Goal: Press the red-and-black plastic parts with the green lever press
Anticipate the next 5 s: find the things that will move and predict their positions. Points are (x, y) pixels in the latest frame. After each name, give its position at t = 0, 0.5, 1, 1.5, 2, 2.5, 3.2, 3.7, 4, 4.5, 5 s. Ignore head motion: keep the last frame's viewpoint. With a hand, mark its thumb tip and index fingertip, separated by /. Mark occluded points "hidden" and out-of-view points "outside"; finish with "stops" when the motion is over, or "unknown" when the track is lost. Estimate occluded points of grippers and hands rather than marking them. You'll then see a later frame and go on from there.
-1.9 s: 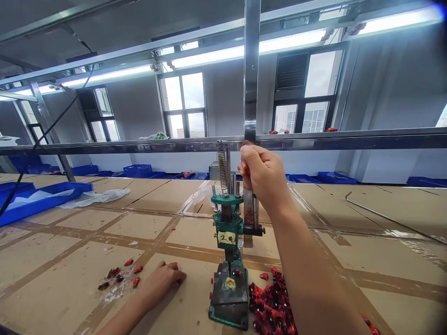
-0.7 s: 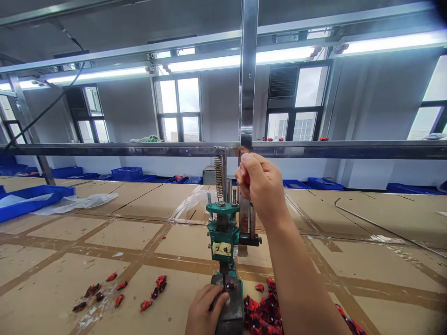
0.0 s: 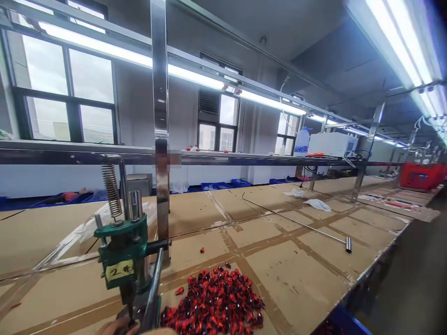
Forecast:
press lever with red knob: (148, 218) (150, 219) (145, 220) (149, 218) (148, 216) (149, 216) (143, 216) (147, 282) (148, 309) (146, 222) (130, 212)
red-and-black plastic part: outside outside outside outside outside (125, 326) (125, 326) (119, 331) outside hidden hidden

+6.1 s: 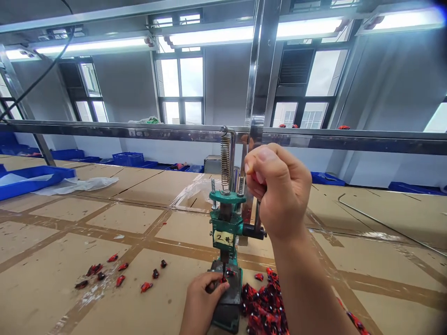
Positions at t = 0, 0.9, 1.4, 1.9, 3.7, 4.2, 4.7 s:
press lever with red knob: (258, 203) (254, 206) (257, 228) (261, 261) (269, 199) (236, 317) (253, 284)
red-and-black plastic part: (146, 287) (146, 287) (146, 287) (146, 287) (222, 277) (220, 279) hidden
left hand: (225, 284)/(223, 279) (226, 282)/(226, 279) (224, 287)/(225, 280) (228, 289)/(226, 300) (225, 281)/(224, 272) (223, 287)/(222, 280) (224, 291)/(221, 291)

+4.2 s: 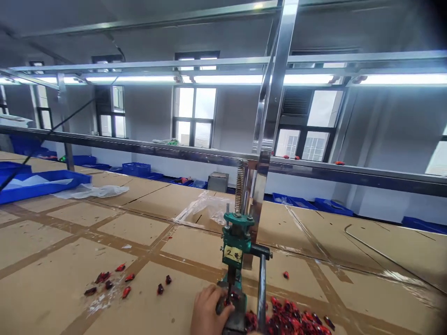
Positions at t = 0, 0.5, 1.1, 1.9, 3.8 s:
press lever with red knob: (263, 293) (268, 258) (268, 220) (269, 218) (262, 232)
red-and-black plastic part: (160, 288) (160, 288) (163, 292) (230, 302) (229, 301)
left hand: (230, 309)/(230, 301) (232, 312)/(228, 313) (162, 293)/(170, 288) (236, 310)/(234, 305) (235, 301)/(234, 303)
right hand: (226, 328)/(229, 329) (249, 249)/(259, 281) (269, 173)/(270, 199) (273, 173)/(267, 197) (265, 203)/(280, 233)

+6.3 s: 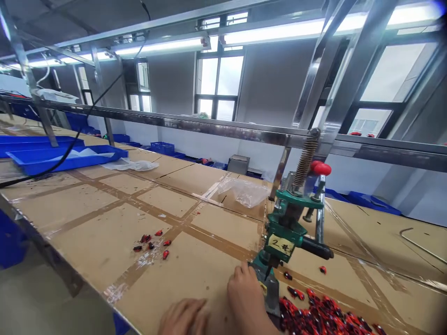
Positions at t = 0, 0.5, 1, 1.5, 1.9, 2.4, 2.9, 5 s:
red-and-black plastic part: (166, 254) (162, 255) (208, 312) (209, 318) (211, 319) (210, 316) hidden (205, 294)
red-and-black plastic part: (167, 243) (167, 243) (167, 243) (167, 243) (167, 243) (167, 243) (167, 243) outside
right hand: (233, 281)/(227, 285) (229, 286)/(227, 287) (213, 303)/(213, 305) (213, 314)/(212, 318) (216, 326)/(206, 324) (214, 327)/(206, 300) (213, 308)/(202, 301) outside

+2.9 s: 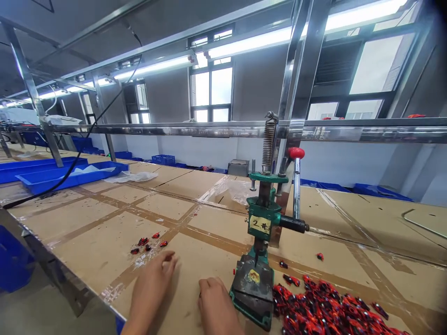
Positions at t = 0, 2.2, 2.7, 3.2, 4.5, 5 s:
red-and-black plastic part: (163, 244) (197, 334) (202, 315) stops
right hand: (207, 298)/(198, 293) outside/(203, 324) (232, 259)/(228, 261) (229, 268)/(221, 265) unknown

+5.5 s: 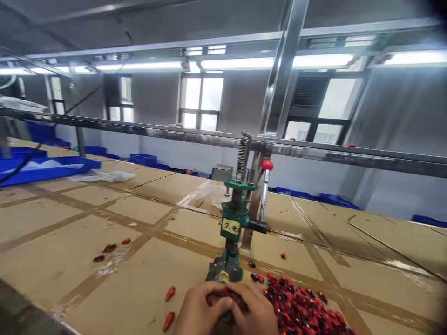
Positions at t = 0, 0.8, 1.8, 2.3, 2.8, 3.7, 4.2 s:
press lever with red knob: (265, 194) (265, 194) (261, 194) (259, 219) (255, 263) (266, 188) (265, 188)
red-and-black plastic part: (170, 293) (170, 293) (170, 293) (170, 293) (170, 293) (180, 288) (220, 272)
red-and-black plastic part: (226, 291) (224, 270) (223, 270) (221, 271) (220, 276) hidden hidden
left hand: (233, 303)/(235, 294) (222, 273)/(225, 270) (220, 274)/(224, 269) (220, 280)/(226, 273) (223, 280)/(226, 272) (182, 289)/(190, 289) (220, 273)/(221, 270)
right hand: (233, 301)/(226, 289) (228, 280)/(225, 275) (272, 154)/(263, 163) unknown

